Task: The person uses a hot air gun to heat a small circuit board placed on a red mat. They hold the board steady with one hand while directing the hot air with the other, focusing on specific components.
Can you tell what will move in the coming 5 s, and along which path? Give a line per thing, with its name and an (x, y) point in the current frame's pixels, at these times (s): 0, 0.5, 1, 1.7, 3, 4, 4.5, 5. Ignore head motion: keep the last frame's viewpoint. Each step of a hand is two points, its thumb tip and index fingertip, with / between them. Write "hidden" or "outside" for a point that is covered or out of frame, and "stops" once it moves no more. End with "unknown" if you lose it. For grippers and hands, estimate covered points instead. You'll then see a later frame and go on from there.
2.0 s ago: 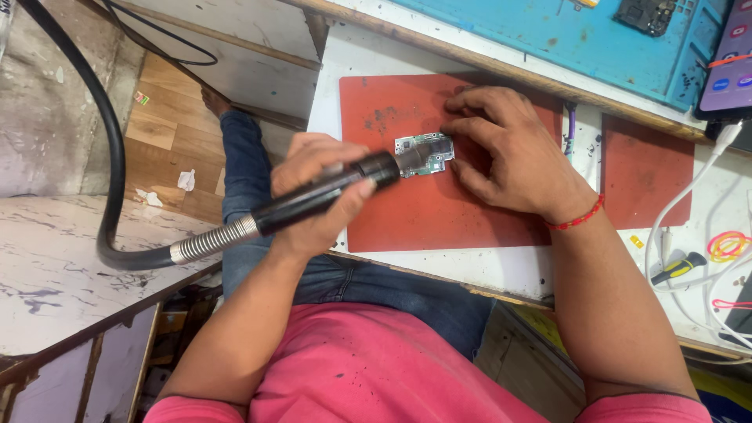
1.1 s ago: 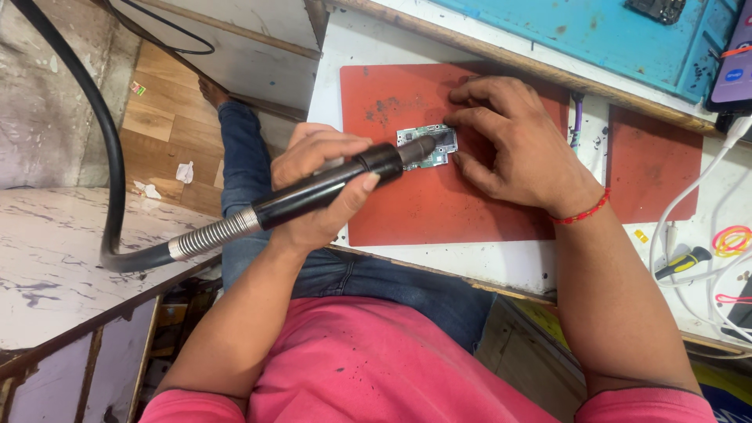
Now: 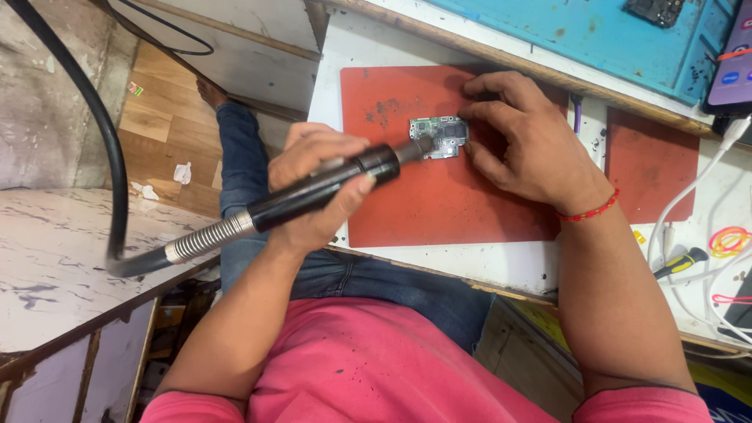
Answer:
black hot air gun: (323, 190) (327, 191) (335, 184) (314, 185) (327, 199) (320, 213) (335, 216) (328, 217)
left hand: (375, 181)/(362, 152) (373, 179)/(364, 151) (383, 175)/(368, 145) (359, 168)/(348, 147) (367, 183)/(357, 157) (364, 195)/(347, 166) (381, 201)/(363, 171) (378, 204)/(357, 172)
right hand: (475, 147)/(465, 114) (470, 158)/(456, 112) stops

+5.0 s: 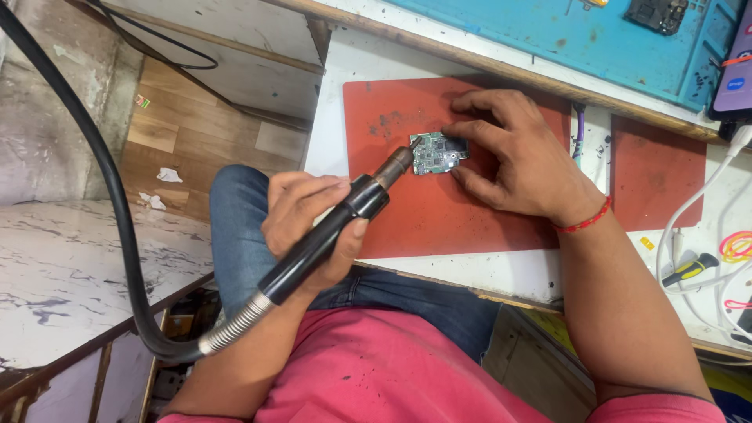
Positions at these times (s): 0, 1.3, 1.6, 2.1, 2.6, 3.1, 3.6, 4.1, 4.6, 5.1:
black hot air gun: (324, 240) (311, 235) (299, 225) (296, 220) (304, 222) (309, 228) (312, 230) (287, 216) (305, 214) (308, 220)
left hand: (373, 225)/(352, 194) (347, 210)/(334, 188) (341, 203)/(330, 182) (343, 202)/(333, 185) (349, 210)/(337, 186) (350, 212)/(340, 189) (350, 200)/(337, 176) (332, 195)/(320, 171) (351, 204)/(335, 184) (356, 215)/(344, 189)

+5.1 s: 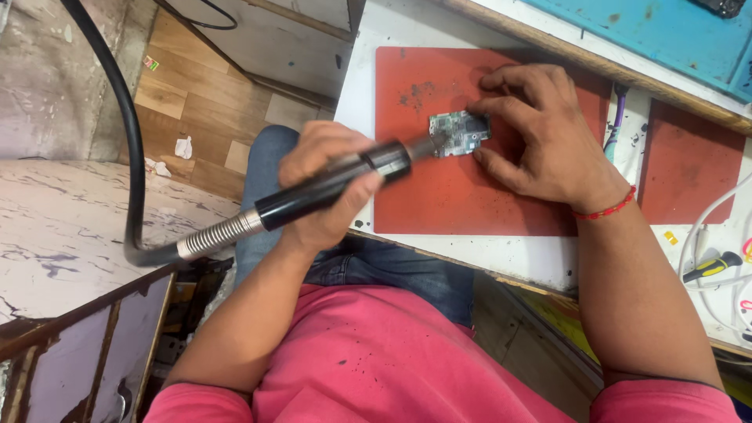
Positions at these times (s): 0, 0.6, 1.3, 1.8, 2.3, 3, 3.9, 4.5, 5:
black hot air gun: (334, 187) (345, 195) (353, 188) (361, 194) (336, 195) (355, 199) (360, 190) (338, 185) (341, 192)
small green circuit board: (458, 133) (451, 149) (453, 148) (451, 145) (463, 136) (468, 137) stops
left hand: (383, 186)/(372, 158) (393, 180)/(378, 156) (401, 181)/(383, 147) (408, 185)/(395, 157) (377, 177)/(364, 154) (396, 181)/(382, 155) (408, 187)/(389, 151) (384, 170)/(367, 147) (389, 175)/(373, 153)

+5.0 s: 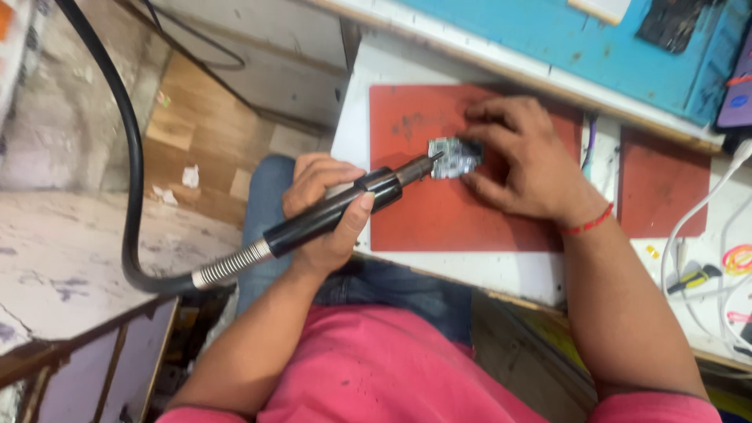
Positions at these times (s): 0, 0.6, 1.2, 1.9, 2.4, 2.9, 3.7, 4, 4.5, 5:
black hot air gun: (334, 213) (334, 207) (343, 220) (331, 200) (332, 204) (328, 198) (332, 202) (342, 207) stops
small green circuit board: (455, 156) (456, 165) (446, 155) (447, 154) (444, 153) (436, 164) stops

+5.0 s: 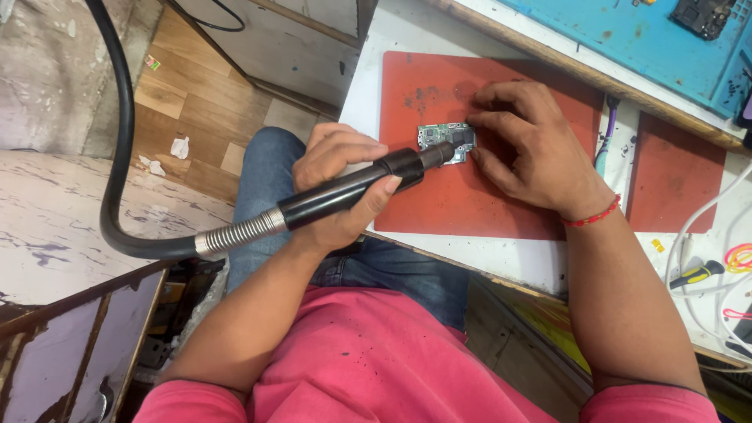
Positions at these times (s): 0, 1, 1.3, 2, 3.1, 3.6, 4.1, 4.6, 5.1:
black hot air gun: (351, 189) (348, 183) (350, 195) (344, 187) (338, 173) (348, 177) (356, 195) (355, 186) (367, 180)
small green circuit board: (445, 143) (447, 143) (452, 135) (465, 133) (457, 142) stops
left hand: (397, 175)/(380, 152) (396, 175)/(378, 149) (390, 184)/(375, 158) (391, 178)/(377, 149) (387, 165)/(373, 142) (401, 180)/(387, 151) (403, 189)/(389, 160) (402, 178)/(385, 151) (414, 183)/(395, 147)

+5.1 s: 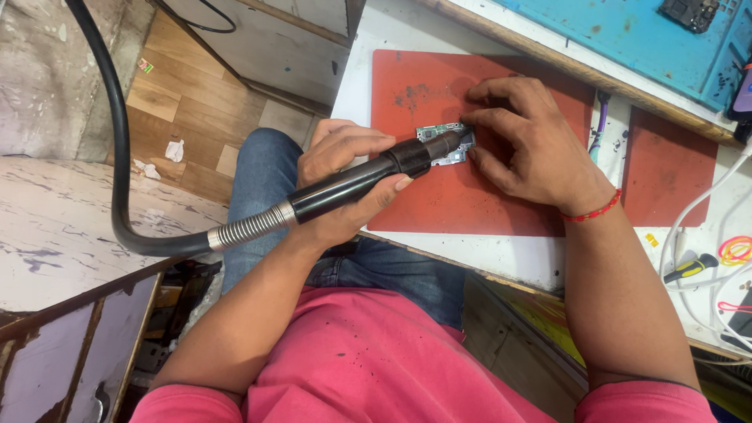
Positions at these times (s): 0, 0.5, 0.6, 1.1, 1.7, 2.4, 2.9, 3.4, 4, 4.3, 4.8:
black hot air gun: (360, 181) (351, 186) (345, 182) (347, 182) (342, 177) (332, 184) (333, 179) (343, 177) (368, 186) (356, 186) (354, 195)
small green circuit board: (445, 145) (445, 143) (445, 144) (445, 144) (447, 144) (458, 131) (457, 140) (454, 145) (450, 147) (450, 145) (451, 139)
left hand: (408, 183)/(387, 147) (400, 181)/(383, 151) (395, 173)/(377, 145) (396, 174)/(376, 145) (395, 172)/(377, 145) (376, 168)/(357, 144) (379, 169)/(364, 147) (392, 170)/(376, 145) (413, 184)/(396, 152) (398, 173)/(379, 147) (400, 183)/(383, 155)
right hand: (476, 153)/(467, 117) (477, 153)/(467, 116) (477, 153)/(468, 117) (477, 152)/(466, 117) (478, 152)/(467, 115) (488, 143)/(481, 110) (487, 148)/(478, 115) (480, 155)/(474, 119) (481, 157)/(471, 121) (481, 156)/(473, 118) (482, 149)/(475, 115)

